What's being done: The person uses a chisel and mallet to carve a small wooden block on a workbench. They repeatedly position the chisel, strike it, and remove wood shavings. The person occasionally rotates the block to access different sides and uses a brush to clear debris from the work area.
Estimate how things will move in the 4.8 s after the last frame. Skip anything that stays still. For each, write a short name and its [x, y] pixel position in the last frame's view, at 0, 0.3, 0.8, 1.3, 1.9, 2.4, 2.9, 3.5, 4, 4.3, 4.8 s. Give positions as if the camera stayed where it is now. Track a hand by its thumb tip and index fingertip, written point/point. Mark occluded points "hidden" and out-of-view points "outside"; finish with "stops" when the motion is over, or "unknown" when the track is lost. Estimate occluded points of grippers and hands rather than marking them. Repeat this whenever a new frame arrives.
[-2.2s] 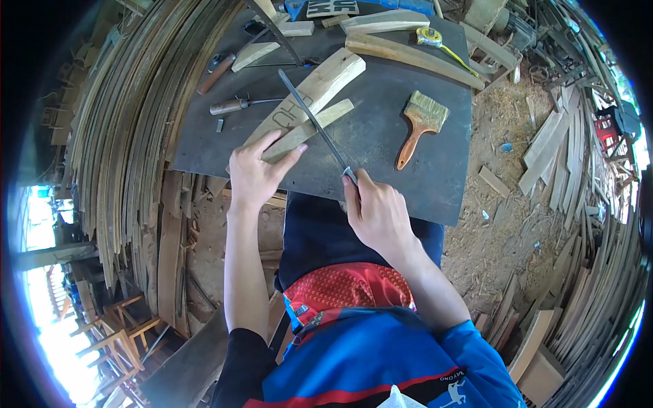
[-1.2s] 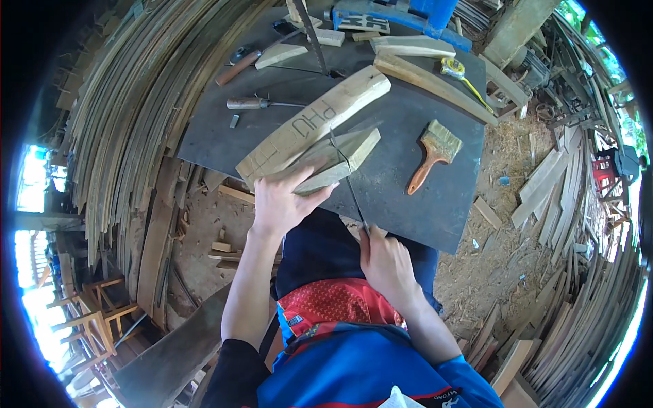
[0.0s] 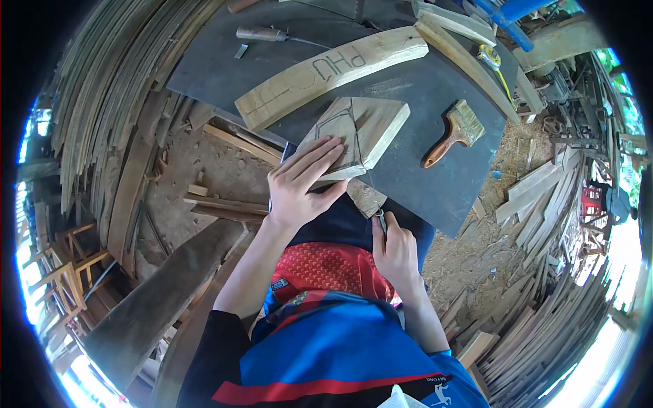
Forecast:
small wooden block with pencil marks: [355, 135] [359, 134] [361, 134] [363, 139] [366, 132] [386, 90] [372, 91] [356, 92] [366, 95] [387, 107] [403, 99]
long metal file: [367, 173] [376, 167] [374, 166] [373, 170] [364, 143] [377, 102] [366, 108] [351, 112] [367, 114] [380, 122] [393, 98]
left hand: [341, 174]/[340, 148] [354, 173]/[355, 145] [354, 175]/[357, 150] [353, 178]/[359, 157] [351, 160]/[353, 139] [376, 97]/[362, 64] [355, 105]/[337, 72] [342, 105]/[323, 65] [358, 103]/[337, 67] [376, 116]/[363, 73] [398, 104]/[380, 73]
right hand: [375, 220]/[381, 227] [379, 221]/[383, 227] [379, 221]/[383, 226] [376, 225]/[378, 231] [368, 187]/[372, 192] [376, 150]/[379, 164] [362, 158]/[378, 162] [353, 156]/[364, 165] [366, 151]/[373, 164] [379, 164]/[384, 174] [387, 136]/[391, 150]

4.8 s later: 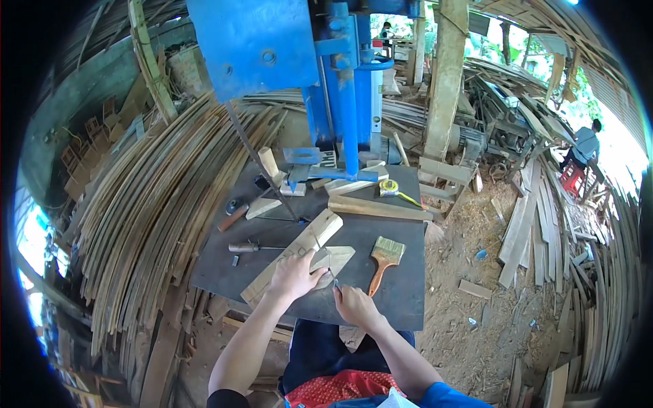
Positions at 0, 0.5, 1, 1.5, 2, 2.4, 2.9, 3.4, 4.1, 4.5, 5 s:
small wooden block with pencil marks: [329, 264] [330, 261] [322, 246] [312, 243] [312, 243] [312, 243] [309, 237] [309, 237] [331, 237] [320, 238] [315, 237]
long metal file: [328, 265] [331, 266] [335, 281] [351, 291] [346, 267] [347, 262] [341, 268] [338, 268] [344, 264] [340, 266] [336, 263]
left hand: [326, 269]/[310, 255] [326, 267]/[310, 251] [314, 257]/[303, 242] [332, 276]/[337, 263] [276, 405]/[296, 407] [236, 377]/[236, 379] [312, 253]/[298, 226] [313, 245]/[296, 246] [327, 250]/[325, 224] [318, 247]/[310, 223] [316, 246]/[309, 228]
right hand: [333, 290]/[343, 298] [337, 294]/[346, 302] [343, 307]/[356, 317] [351, 308]/[358, 306] [357, 299]/[353, 291] [361, 295]/[355, 286] [347, 287]/[359, 302] [351, 288]/[364, 303] [356, 283]/[363, 286] [355, 295]/[363, 297] [349, 287]/[357, 291]

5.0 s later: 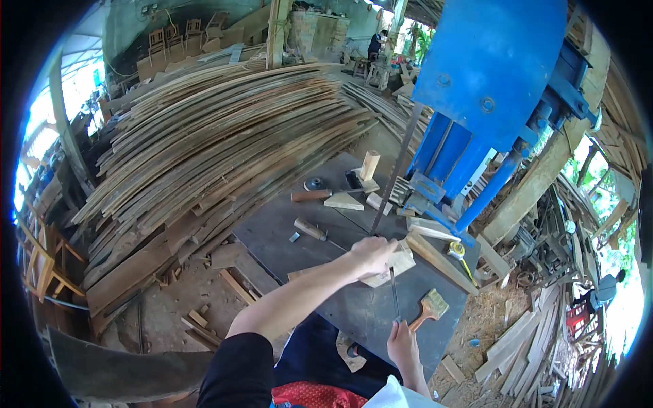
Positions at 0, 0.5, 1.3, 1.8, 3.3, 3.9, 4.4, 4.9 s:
small wooden block with pencil marks: [393, 263] [397, 272] [404, 268] [399, 269] [387, 275] [404, 274] stops
long metal file: [395, 295] [398, 299] [400, 295] [396, 296] [405, 289] [412, 276] [401, 282] [397, 307]
left hand: [388, 272]/[390, 253] [394, 273]/[398, 256] [398, 277]/[400, 261] [394, 275]/[394, 261] [385, 274]/[383, 242] [405, 278]/[397, 263] [405, 290]/[408, 268] [397, 282]/[406, 257]
right hand: [396, 321]/[398, 328] [394, 323]/[396, 331] [397, 311]/[400, 316] [393, 317]/[395, 323] [403, 326]/[406, 334] [408, 315]/[409, 322] [397, 311]/[398, 319] [395, 333]/[396, 339]

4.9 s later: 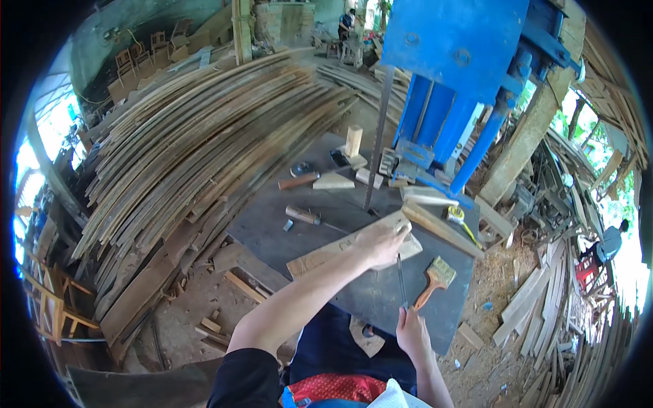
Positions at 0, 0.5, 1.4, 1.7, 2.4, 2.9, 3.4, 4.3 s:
small wooden block with pencil marks: [404, 246] [397, 251] [391, 246] [403, 248] [399, 250] [405, 261] [407, 257] [415, 256]
long metal file: [401, 279] [394, 281] [389, 259] [398, 279] [395, 281] [397, 258] [400, 275] [408, 277]
left hand: [397, 254]/[402, 227] [391, 251]/[394, 223] [386, 246]/[382, 218] [394, 256]/[398, 232] [393, 252]/[395, 227] [396, 265]/[401, 240] [399, 264]/[403, 243] [403, 262]/[415, 239]
right hand: [403, 306]/[405, 312] [394, 308]/[397, 316] [389, 279]/[390, 287] [398, 302]/[399, 309] [397, 305]/[397, 311] [390, 288]/[391, 297] [396, 295]/[398, 303] [400, 294]/[405, 298]

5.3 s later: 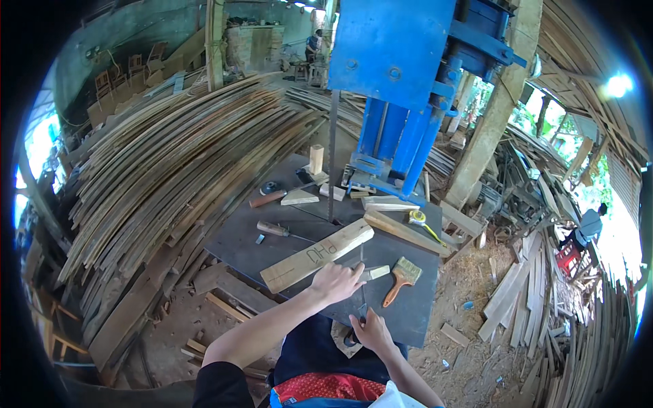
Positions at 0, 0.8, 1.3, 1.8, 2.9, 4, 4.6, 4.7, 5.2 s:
small wooden block with pencil marks: [371, 273] [332, 258] [321, 252] [323, 257] [321, 266] [326, 265] stops
long metal file: [363, 284] [342, 271] [329, 260] [325, 256] [329, 275] [358, 287] [349, 289] stops
left hand: [363, 284]/[358, 264] [335, 252]/[316, 239] [315, 242]/[298, 236] [310, 234]/[298, 246] [306, 235]/[296, 248] [313, 235]/[304, 249] stops
right hand: [352, 316]/[364, 319] [349, 289]/[358, 295] [332, 278]/[342, 282] [339, 276]/[346, 285] [337, 305]/[342, 312] [370, 317]/[381, 324] [361, 316]/[370, 319] [361, 318]/[370, 318] [358, 319]/[371, 325]

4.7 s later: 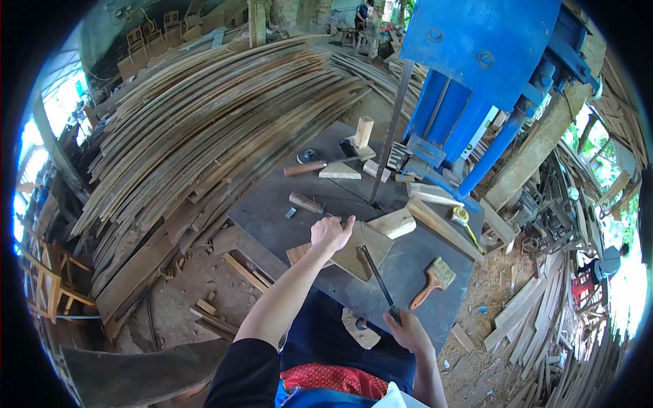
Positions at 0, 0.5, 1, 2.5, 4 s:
small wooden block with pencil marks: [361, 250] [359, 249] [364, 241] [395, 257] [366, 246]
long metal file: [379, 278] [377, 281] [381, 282] [393, 247] [376, 280]
left hand: [354, 217]/[339, 227] [353, 219]/[337, 226] [370, 214]/[347, 212] [389, 267]/[393, 249] [366, 248]/[356, 226]
right hand: [386, 315]/[394, 315] [382, 316]/[393, 323] [384, 319]/[392, 325] [392, 281]/[393, 294] [380, 310]/[383, 317]

